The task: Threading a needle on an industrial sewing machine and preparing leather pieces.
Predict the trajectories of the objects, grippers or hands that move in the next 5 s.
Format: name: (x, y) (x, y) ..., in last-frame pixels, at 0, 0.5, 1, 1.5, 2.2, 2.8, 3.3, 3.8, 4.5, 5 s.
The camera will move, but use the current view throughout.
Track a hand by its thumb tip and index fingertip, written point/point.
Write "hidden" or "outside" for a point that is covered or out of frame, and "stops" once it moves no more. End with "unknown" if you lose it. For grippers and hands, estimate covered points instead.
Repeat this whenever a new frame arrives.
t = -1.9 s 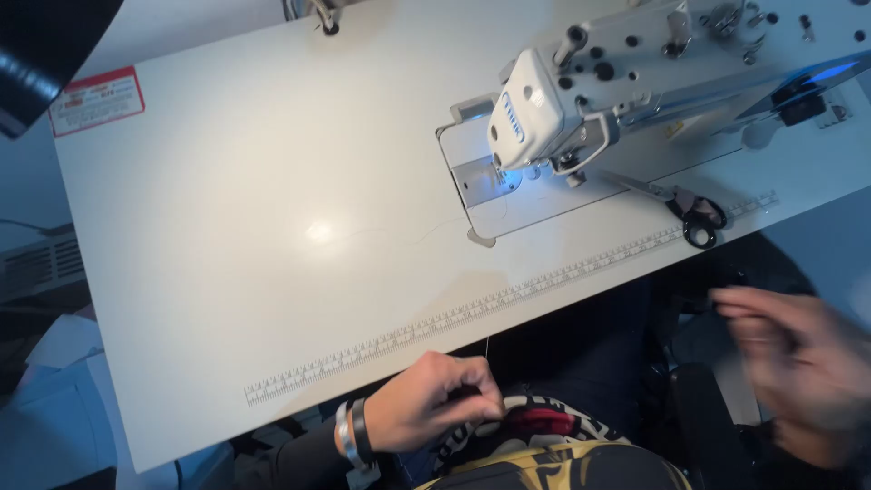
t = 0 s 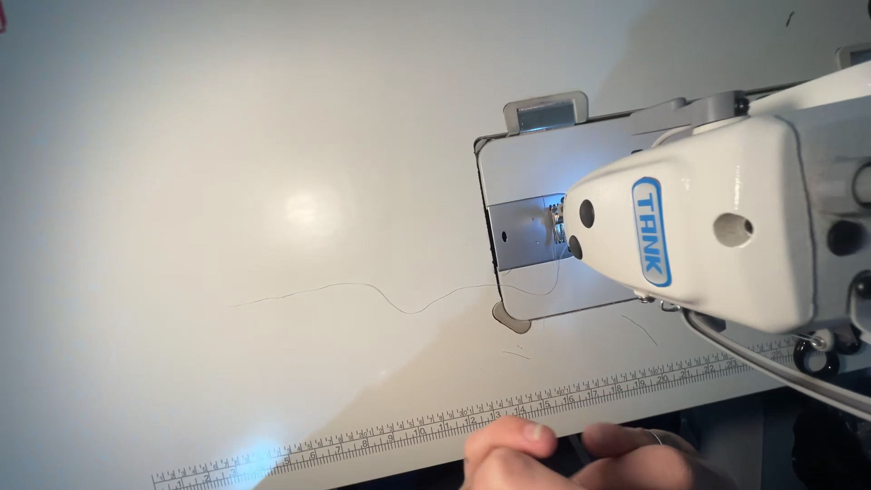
thin pale needle thread: hidden (522, 330) (523, 261) (523, 272) (519, 269) (523, 268) stops
right hand: (618, 473)/(599, 469) (544, 376)/(521, 361) (545, 343)/(545, 323) (583, 307)/(581, 261) (577, 308)/(569, 265) (578, 309)/(571, 266) (578, 305)/(588, 259) (579, 306)/(590, 256) (573, 304)/(572, 261) (587, 307)/(572, 264)

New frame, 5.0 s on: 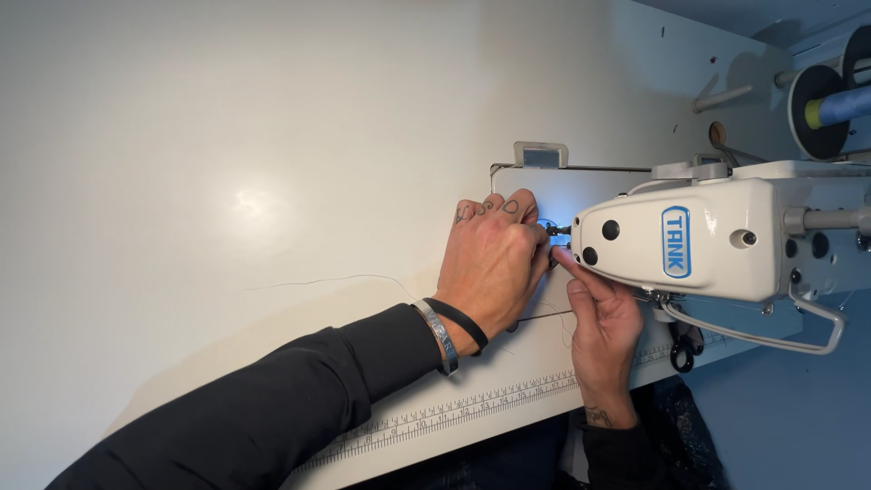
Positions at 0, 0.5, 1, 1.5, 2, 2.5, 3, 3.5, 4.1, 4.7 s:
thin pale needle thread: (550, 241) (549, 238) (531, 233) hidden hidden hidden hidden hidden hidden (534, 205)
left hand: (544, 249)/(530, 254) (540, 245)/(535, 240) (531, 235)/(527, 225) (522, 233)/(522, 220) (513, 238)/(506, 231) (486, 235)/(477, 222) (478, 241)/(466, 218) (468, 237)/(456, 221) (528, 220)/(524, 210) (527, 219)/(523, 210)
right hand: (569, 281)/(562, 251) (567, 273)/(559, 255) (565, 267)/(568, 251) (573, 266)/(581, 247) (584, 271)/(598, 252) (589, 275)/(602, 259) (592, 277)/(614, 262) (578, 271)/(598, 256) (537, 259)/(533, 252) (544, 253)/(535, 223)

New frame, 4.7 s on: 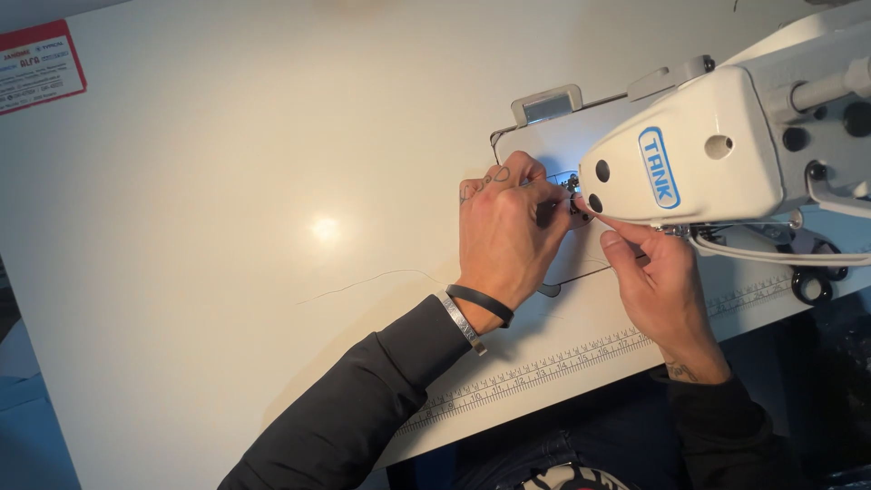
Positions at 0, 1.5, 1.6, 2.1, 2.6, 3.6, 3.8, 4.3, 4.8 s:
right hand: (602, 237)/(588, 205) (599, 243)/(594, 238) (599, 242)/(594, 234) (600, 243)/(600, 229) (599, 242)/(598, 230) (602, 242)/(587, 205) stops

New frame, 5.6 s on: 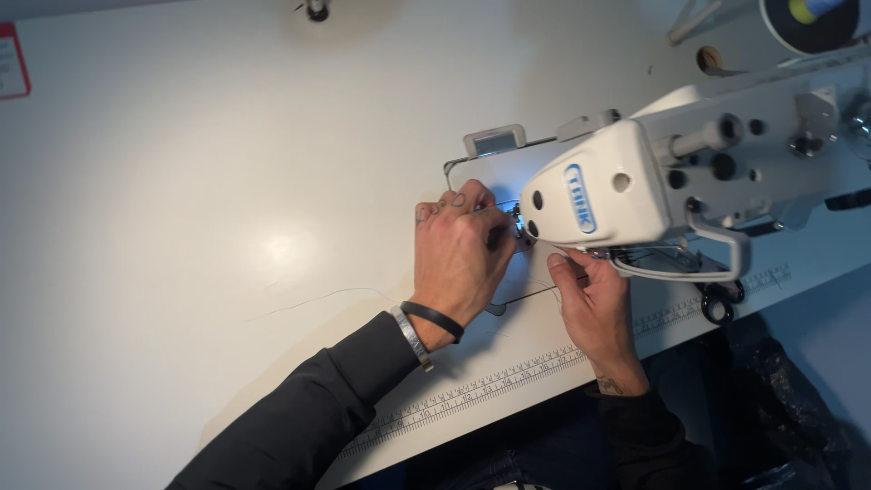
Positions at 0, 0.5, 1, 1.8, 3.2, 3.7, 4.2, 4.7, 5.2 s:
thin pale needle thread: (517, 226) (568, 297) (566, 295) (567, 296) (453, 360) (466, 356) (527, 334) (512, 340) (504, 335)
left hand: (511, 236)/(505, 233) (509, 236)/(504, 228) (507, 235)/(500, 224) (509, 237)/(501, 223) (434, 354)/(439, 354) (454, 337)/(455, 328) (479, 263)/(475, 261) (498, 248)/(489, 250) (494, 248)/(488, 248)
right hand: (550, 259)/(545, 239) (549, 250)/(559, 226) (528, 246)/(535, 212) (521, 245)/(527, 216) (467, 433)/(457, 412) (483, 418)/(470, 390) (569, 311)/(582, 284) (539, 268)/(530, 237) (534, 268)/(525, 237)

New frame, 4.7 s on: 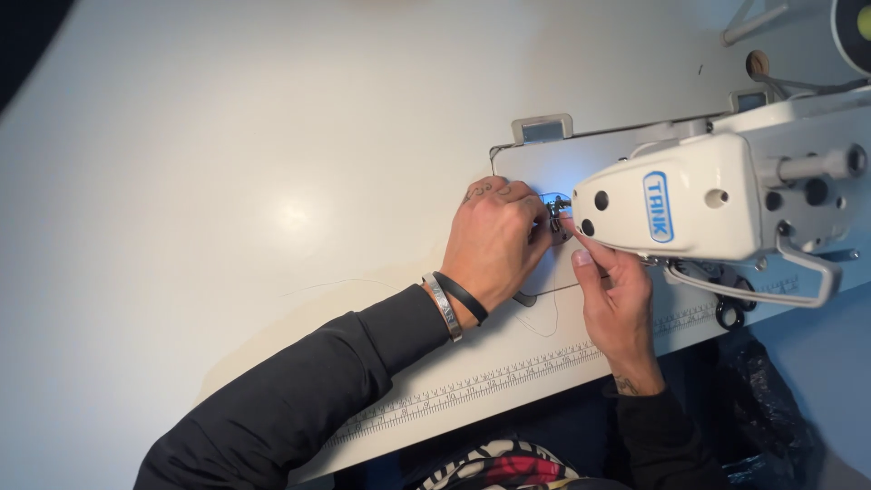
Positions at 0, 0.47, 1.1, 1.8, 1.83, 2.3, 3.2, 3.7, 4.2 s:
right hand: (577, 253)/(571, 221) (573, 252)/(567, 220) (575, 254)/(578, 218) (578, 254)/(582, 219) (578, 255)/(584, 219) (586, 255)/(581, 223) (590, 258)/(594, 224) stops

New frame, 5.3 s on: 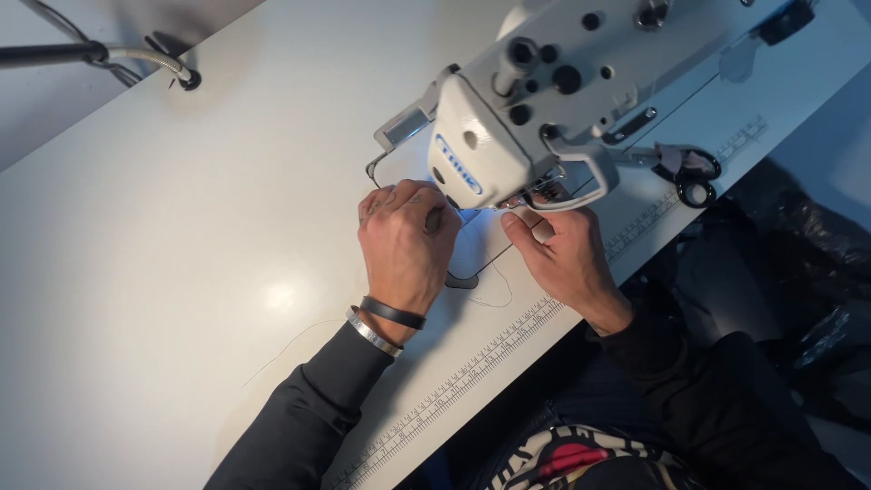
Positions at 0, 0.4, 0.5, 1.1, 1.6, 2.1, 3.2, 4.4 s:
left hand: (447, 211)/(443, 212) (448, 221)/(441, 208) (446, 221)/(442, 206) (451, 217)/(441, 222) (453, 218)/(444, 212) (446, 217)/(437, 211) (443, 215)/(438, 203) (440, 215)/(436, 195)
right hand: (507, 217)/(513, 212) (501, 220)/(500, 201) (501, 219)/(501, 203) (486, 207)/(493, 189) (477, 205)/(473, 169) (475, 205)/(471, 174) (475, 216)/(468, 190) (465, 215)/(463, 194)

